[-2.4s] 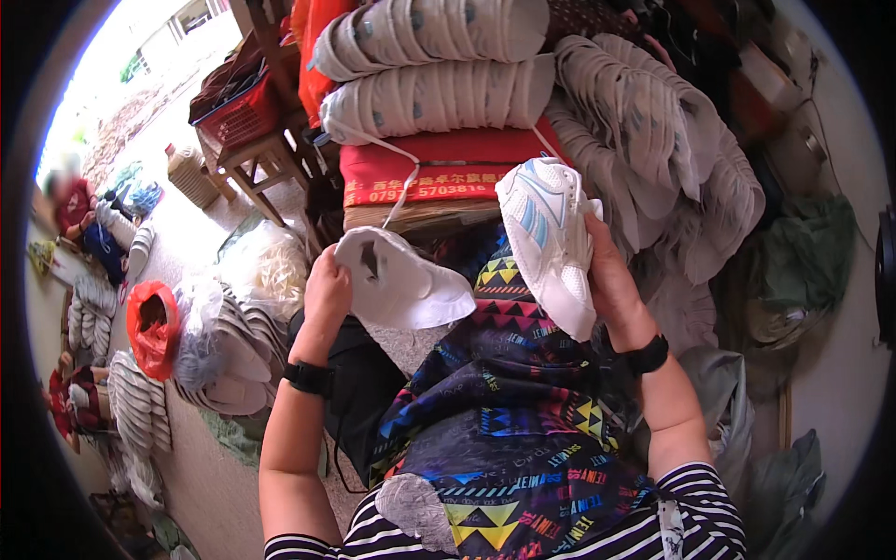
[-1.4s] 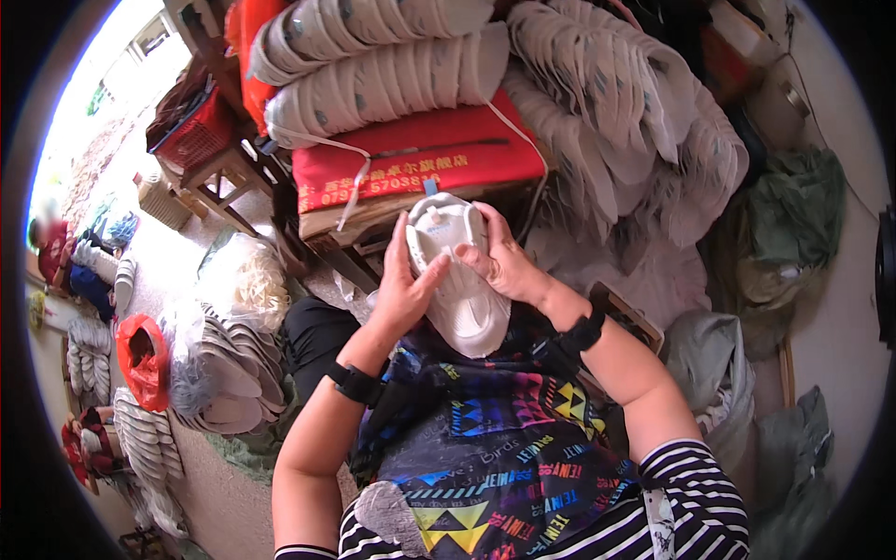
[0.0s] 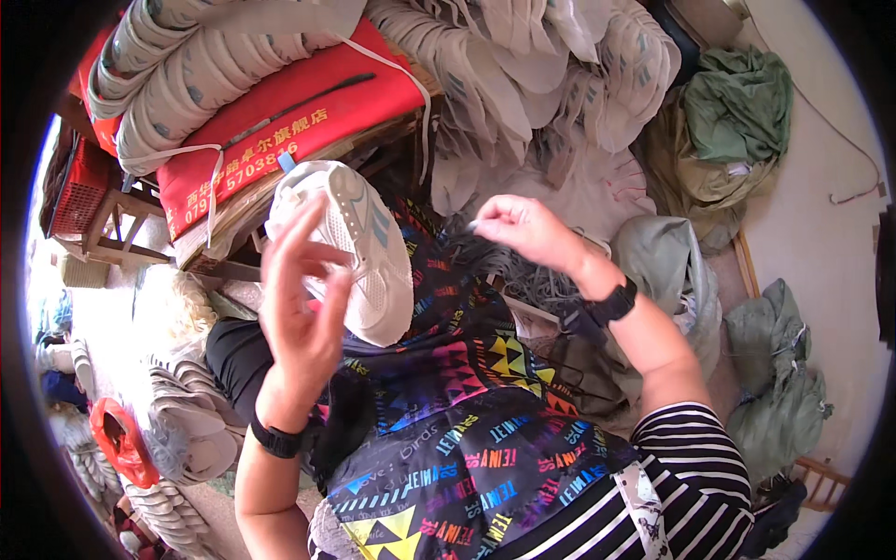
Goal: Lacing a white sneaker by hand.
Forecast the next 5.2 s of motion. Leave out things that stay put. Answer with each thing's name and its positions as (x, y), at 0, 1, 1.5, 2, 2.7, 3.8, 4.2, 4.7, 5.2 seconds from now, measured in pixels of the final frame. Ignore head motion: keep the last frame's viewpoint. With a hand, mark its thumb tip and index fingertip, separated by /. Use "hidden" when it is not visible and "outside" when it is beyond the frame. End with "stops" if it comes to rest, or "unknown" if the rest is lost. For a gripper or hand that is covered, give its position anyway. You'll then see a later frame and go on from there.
white sneaker upper with blue stripes: (350, 252) (322, 247) (345, 257) stops
light blue-grey shoelace: (473, 227) (379, 292) (298, 174) (300, 168) (372, 246) (346, 261) (359, 260) (384, 250) (377, 259)
left hand: (351, 275)/(320, 206) (386, 313)/(388, 314) (316, 253)/(273, 213) (305, 256)/(272, 221) (348, 301)/(340, 264) (319, 287)/(312, 272) (177, 424)/(175, 425) (223, 499)/(229, 510) (184, 484)/(190, 486)
right hand: (479, 231)/(478, 233) (383, 288)/(366, 280) (312, 172)/(321, 167) (322, 167)/(321, 164) (368, 247)/(377, 241) (359, 258)/(365, 246) (464, 253)/(464, 243) (576, 214)/(566, 207) (661, 254)/(664, 269)

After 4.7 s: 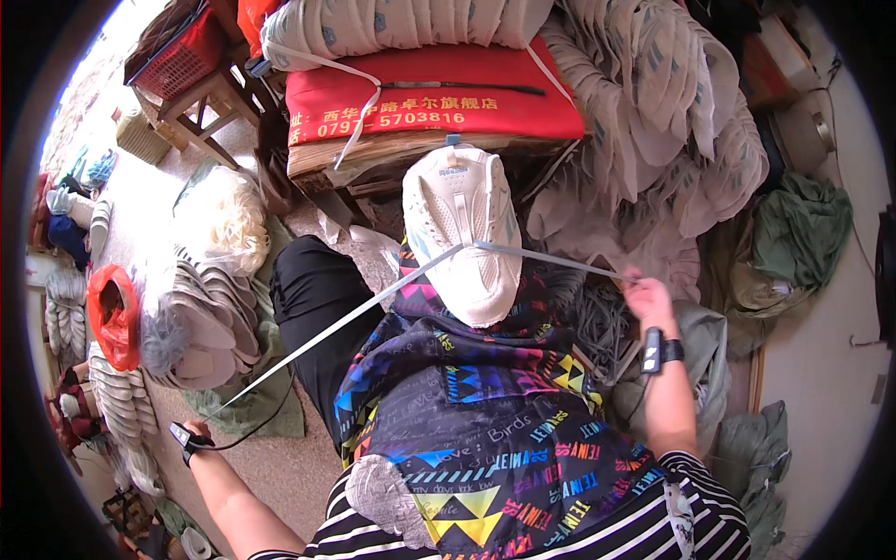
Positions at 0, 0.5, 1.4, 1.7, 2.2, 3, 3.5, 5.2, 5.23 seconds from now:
left hand: (188, 415)/(190, 427) (158, 383)/(163, 388) (283, 304)/(286, 290) (311, 290)/(316, 278) (374, 260)/(381, 252) (441, 258)/(436, 269) (446, 256)/(447, 264) (432, 257)/(430, 246) (431, 257)/(430, 246)
right hand: (639, 278)/(632, 270) (690, 341)/(688, 355) (607, 279)/(605, 268) (622, 292)/(620, 281) (610, 278)/(607, 270) (498, 234)/(505, 234) (494, 231)/(493, 219) (508, 244)/(488, 213) (509, 244)/(489, 213)

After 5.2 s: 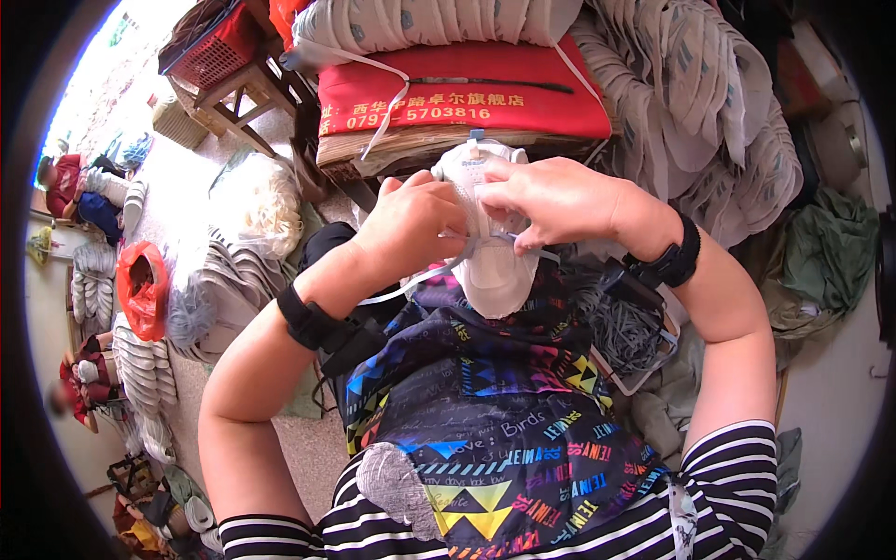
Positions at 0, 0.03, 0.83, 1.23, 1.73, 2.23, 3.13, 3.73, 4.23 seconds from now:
light blue-grey shoelace: (484, 241) (485, 241) (485, 239) (481, 233) (495, 231) (493, 220) (486, 203) (516, 153) (406, 189)
left hand: (452, 250)/(450, 239) (450, 250)/(450, 239) (461, 231)/(452, 228) (471, 186)/(471, 197) (487, 230)/(498, 212) (478, 210)/(480, 199) (476, 206)/(474, 204) (462, 180)/(490, 177) (267, 88)/(346, 149)
right hand: (527, 241)/(508, 209) (527, 241)/(508, 210) (524, 241)/(510, 208) (527, 241)/(513, 207) (528, 244)/(517, 213) (511, 225)/(517, 222) (493, 205)/(485, 189) unknown

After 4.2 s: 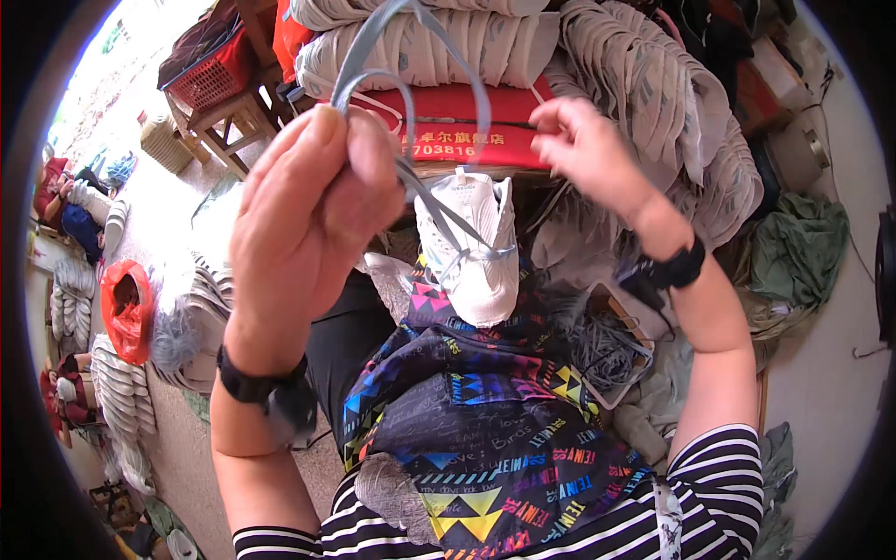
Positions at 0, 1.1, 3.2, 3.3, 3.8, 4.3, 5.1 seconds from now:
light blue-grey shoelace: (434, 207) (471, 261) (461, 202) (438, 214) (391, 164) (473, 254) (470, 258)
left hand: (323, 115)/(387, 173) (390, 274)/(404, 273) unknown
right hand: (536, 138)/(537, 124) (549, 257)/(548, 280) (474, 337)/(467, 316) (474, 342)/(466, 320) (459, 234)/(445, 201) (662, 158)/(655, 147) (692, 208)/(690, 198)

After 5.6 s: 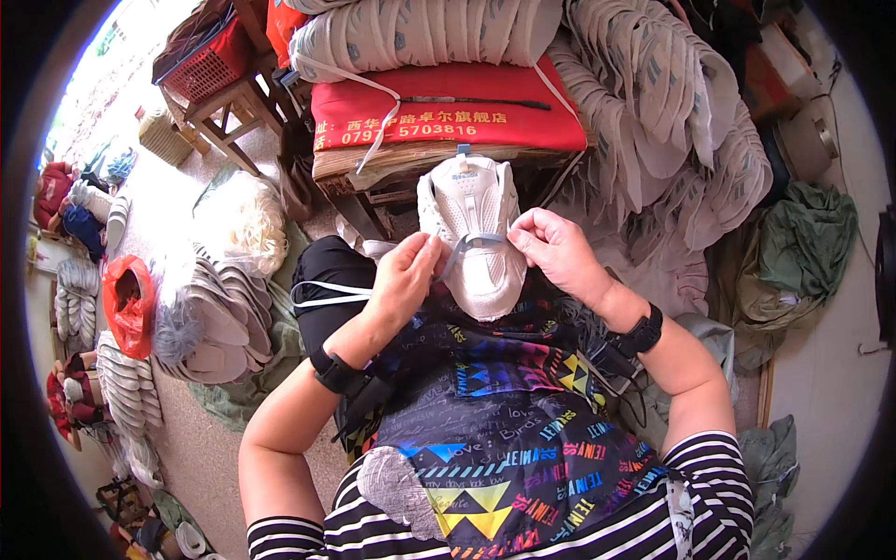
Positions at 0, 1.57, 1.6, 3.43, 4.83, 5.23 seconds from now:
light blue-grey shoelace: (476, 239) (477, 240) (477, 240) (578, 244) (492, 214) (463, 184)
left hand: (437, 238)/(448, 253) (442, 245)/(442, 231) (443, 245)/(441, 232) (545, 297)/(534, 321) outside/(592, 14) (255, 32)/(300, 25)
right hand: (513, 233)/(512, 238) (507, 232)/(498, 214) (504, 230)/(497, 214) unknown

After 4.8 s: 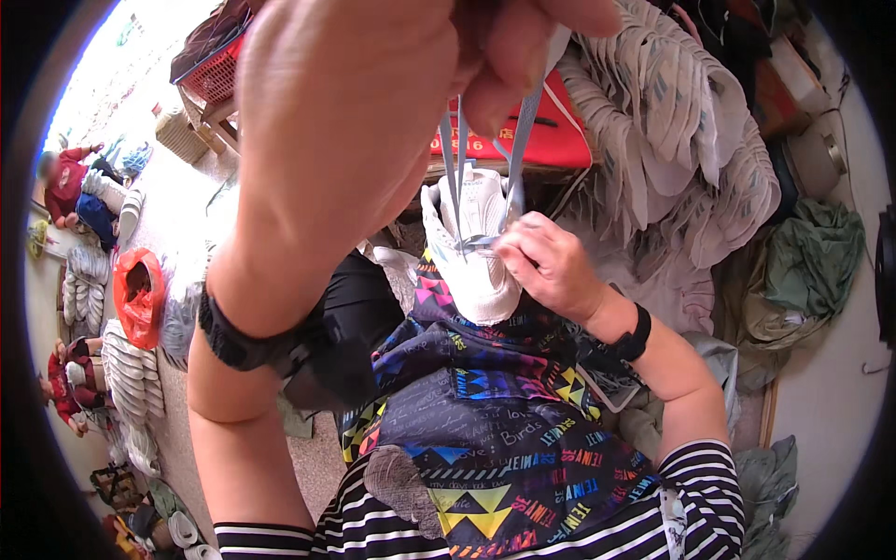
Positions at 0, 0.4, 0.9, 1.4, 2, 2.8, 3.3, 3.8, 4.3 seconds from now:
light blue-grey shoelace: (479, 231) (467, 199) (484, 238) (481, 244) (480, 248) (481, 250) (481, 253) (483, 250) (486, 244)
left hand: outside/(576, 42) (273, 45)/(315, 40) (193, 235)/(200, 222) (164, 267)/(165, 270) (289, 241)/(299, 231) (445, 253)/(448, 264) (442, 248)/(438, 236) (445, 250)/(445, 240) (478, 215)/(473, 228)
right hand: (508, 253)/(510, 248) (505, 175)/(491, 194) (568, 153)/(563, 170) (734, 151)/(723, 145) (632, 219)/(625, 219) (516, 240)/(525, 256) (527, 242)/(528, 232) (509, 239)/(515, 231) (497, 223)/(512, 225)

